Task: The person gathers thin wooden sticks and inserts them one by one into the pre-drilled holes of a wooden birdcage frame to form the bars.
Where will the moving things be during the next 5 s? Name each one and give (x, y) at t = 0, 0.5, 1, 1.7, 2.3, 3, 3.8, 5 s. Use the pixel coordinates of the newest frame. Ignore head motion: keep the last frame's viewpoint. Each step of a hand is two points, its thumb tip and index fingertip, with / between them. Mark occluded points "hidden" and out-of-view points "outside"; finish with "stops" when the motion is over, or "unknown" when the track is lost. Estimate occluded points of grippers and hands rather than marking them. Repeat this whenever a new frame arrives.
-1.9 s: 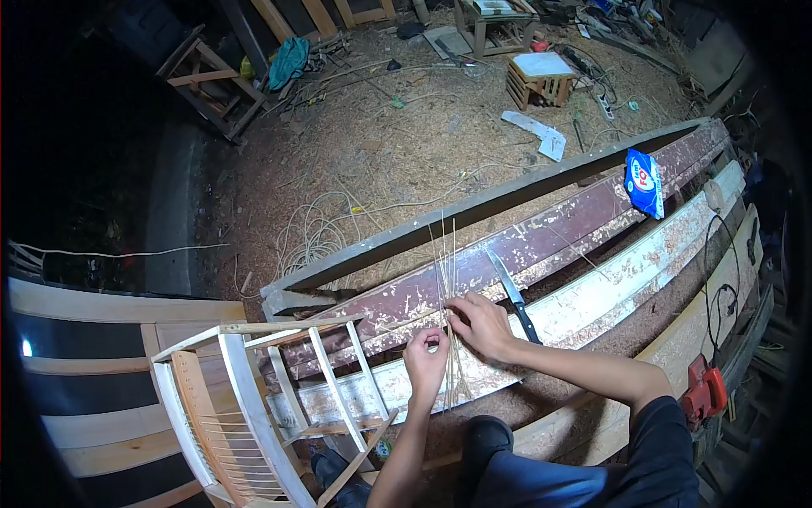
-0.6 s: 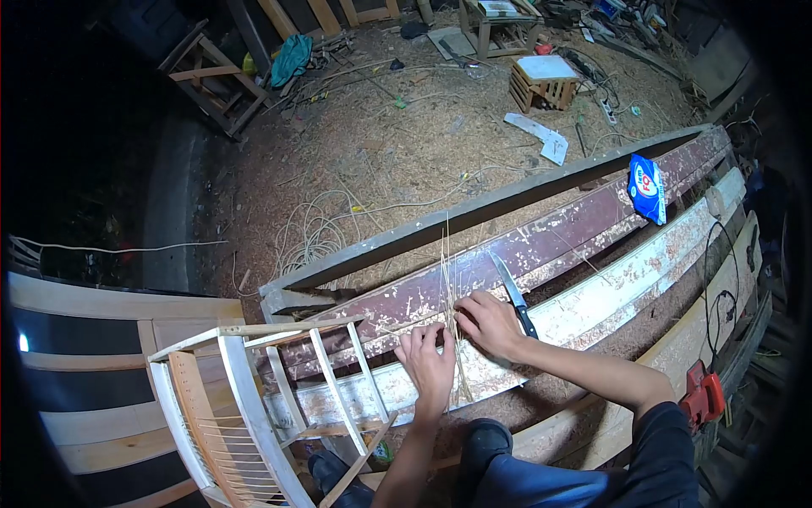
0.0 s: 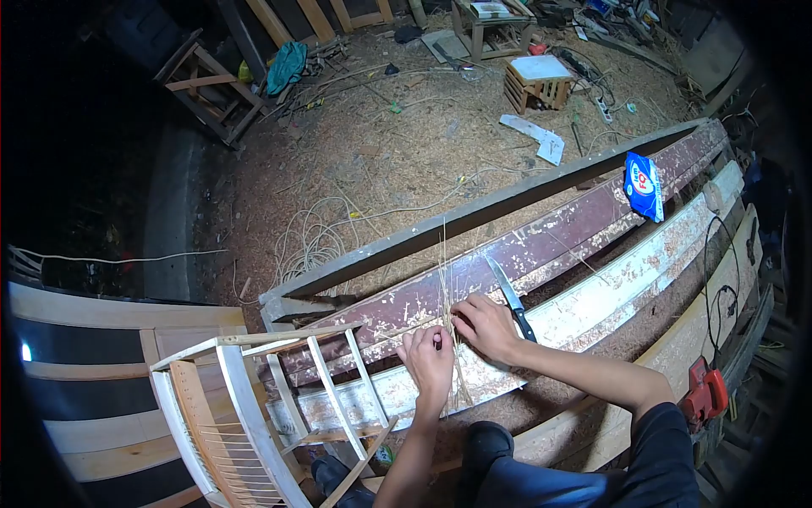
bunch of thin wooden sticks: (449, 321) (448, 322) (449, 323) (450, 323) (449, 328) (411, 400) (411, 400) hidden
thin wooden stick: hidden hidden hidden hidden (395, 308) (379, 441) (198, 421) (192, 421)
left hand: (444, 328)/(441, 329) (446, 330)/(442, 326) (449, 333)/(443, 333) (449, 334)/(446, 337) (406, 321)/(405, 315) (351, 450)/(349, 430) (147, 423)/(128, 402) (188, 427)/(181, 418)

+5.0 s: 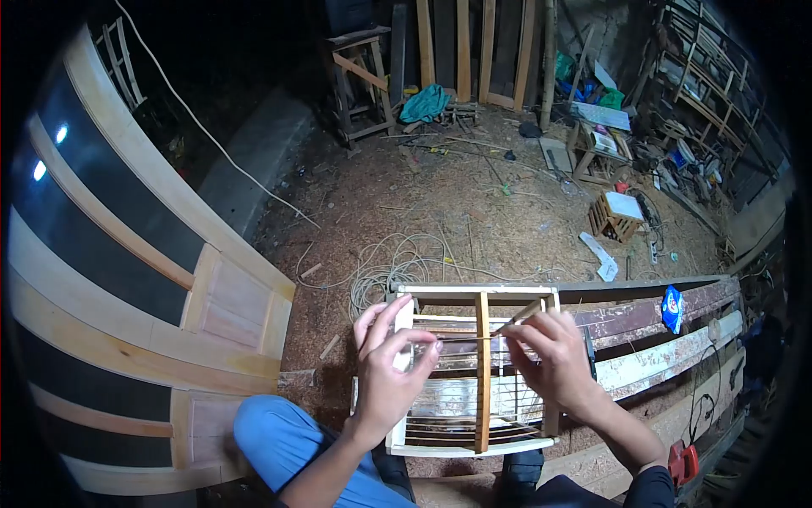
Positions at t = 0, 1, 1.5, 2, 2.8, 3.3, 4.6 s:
thin wooden stick: (469, 338) (529, 348) (513, 349) (477, 340) (476, 345) (485, 349) (484, 352)
left hand: (435, 348)/(430, 337) (493, 380)/(479, 349) (496, 383)/(481, 354) (455, 372)/(424, 325) (431, 357)/(429, 349) (423, 366)/(424, 347) (425, 368)/(427, 354)
right hand: (511, 342)/(511, 335) (552, 360)/(556, 349) (537, 366)/(538, 350) (513, 358)/(507, 346) (505, 352)/(490, 325) (518, 356)/(513, 345) (513, 357)/(508, 346)

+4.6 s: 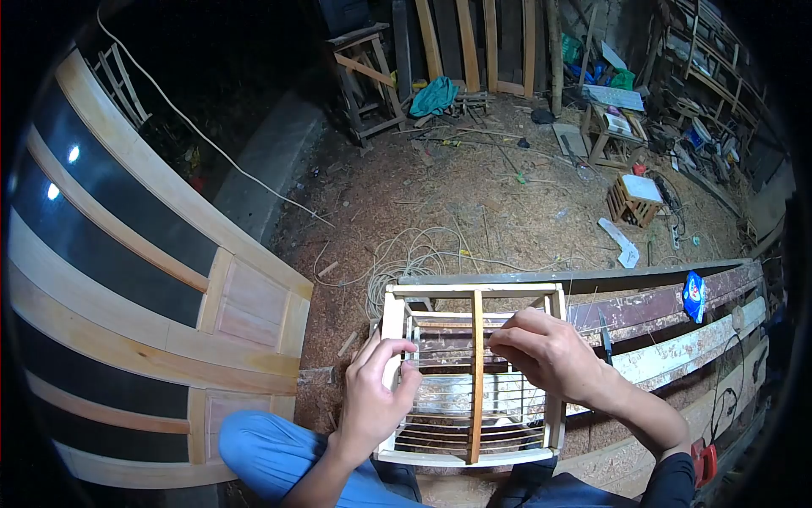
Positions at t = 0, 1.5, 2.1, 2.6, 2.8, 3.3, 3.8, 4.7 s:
thin wooden stick: (469, 347) (469, 348) (471, 345) (475, 343) (479, 345) (483, 347) (509, 345) (557, 344)
left hand: (408, 363)/(410, 348) (408, 359)/(409, 346) (412, 351)/(411, 345) (419, 348)/(411, 344) (426, 349)/(417, 347) (429, 349)/(416, 345) (455, 349)/(443, 333) (549, 352)/(553, 337)
right hand: (502, 353)/(494, 341) (498, 355)/(491, 342) (518, 350)/(515, 338) (513, 354)/(511, 341) (534, 354)/(529, 339) (537, 357)/(529, 342) (581, 363)/(566, 346) (580, 365)/(566, 343)

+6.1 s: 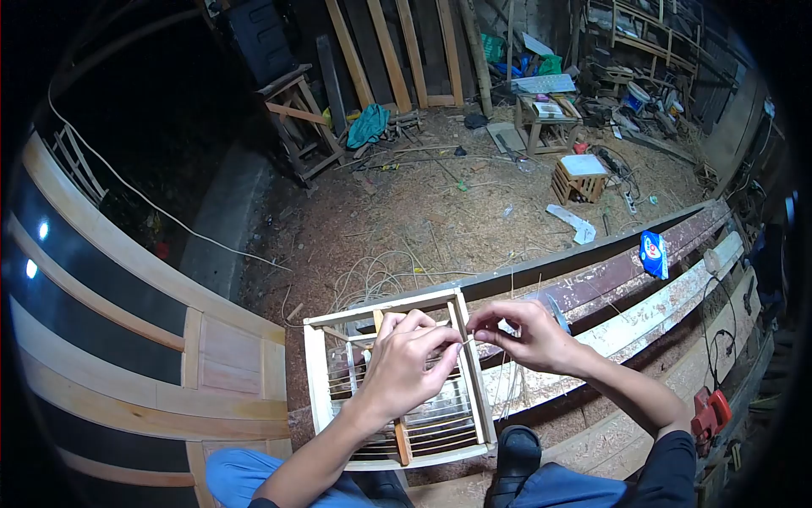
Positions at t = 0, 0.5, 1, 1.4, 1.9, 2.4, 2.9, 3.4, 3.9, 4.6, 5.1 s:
thin wooden stick: (464, 340) (421, 344) (405, 341) (403, 343) (397, 350) (396, 348) (398, 348) (398, 349) (399, 346) (389, 354) (386, 356)
left hand: (456, 349)/(455, 335) (454, 348)/(453, 335) (439, 340)/(439, 327) (439, 343)/(441, 330) (441, 351)/(444, 341) (437, 348)/(434, 344) (442, 345)/(440, 343) (443, 347)/(438, 344) (444, 351)/(441, 346) (356, 361)/(350, 359) (352, 362)/(348, 360)
right hand: (478, 336)/(470, 320) (483, 370)/(473, 346) (463, 350)/(465, 324) (460, 352)/(467, 312) (461, 349)/(465, 314) (463, 348)/(469, 311) (463, 349)/(467, 315) (464, 349)/(469, 314) (466, 351)/(469, 315) (429, 362)/(417, 347) (433, 355)/(418, 350)

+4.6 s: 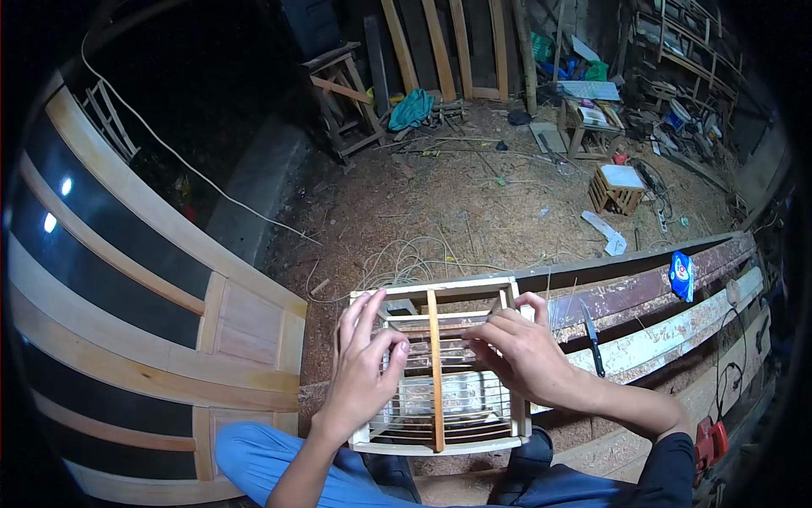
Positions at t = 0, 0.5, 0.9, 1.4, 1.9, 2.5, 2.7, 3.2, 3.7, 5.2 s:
bunch of thin wooden sticks: hidden hidden hidden hidden (598, 348) (552, 340) (545, 338) (544, 342) (547, 344) (543, 350)
left hand: (405, 344)/(397, 341) (401, 344)/(396, 342) (387, 339)/(393, 325) (404, 352)/(412, 334) (617, 422)/(628, 402) (550, 353)/(545, 343) (547, 348)/(539, 340) (544, 347)/(539, 342) (546, 347)/(543, 339) (549, 352)/(543, 350)
right hand: (479, 351)/(470, 335) (482, 345)/(470, 338) (513, 335)/(506, 314) (517, 339)/(518, 312) (623, 335)/(624, 317) (568, 346)/(566, 339) (554, 342)/(557, 340) (555, 340)/(558, 341) stops

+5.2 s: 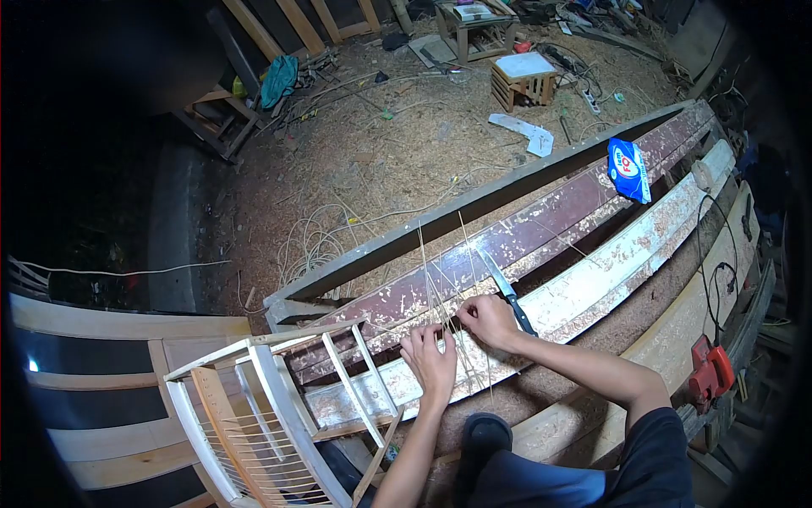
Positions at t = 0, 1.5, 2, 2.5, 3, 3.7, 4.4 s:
bunch of thin wooden sticks: (447, 323) (368, 437) stops
thin wooden stick: (475, 292) (441, 258) (232, 422) (206, 401) (272, 414) (276, 417) (283, 420)
left hand: (447, 331)/(440, 329) (460, 394)/(461, 374) (170, 448)/(142, 420) (205, 435)/(192, 408) (239, 447)/(213, 406) (244, 451)/(216, 410) unknown
right hand: (459, 308)/(463, 308) (444, 355)/(423, 294) (267, 443)/(252, 422) (235, 426)/(210, 397) (308, 422)/(279, 416) (306, 425)/(275, 420) (316, 427)/(282, 423)

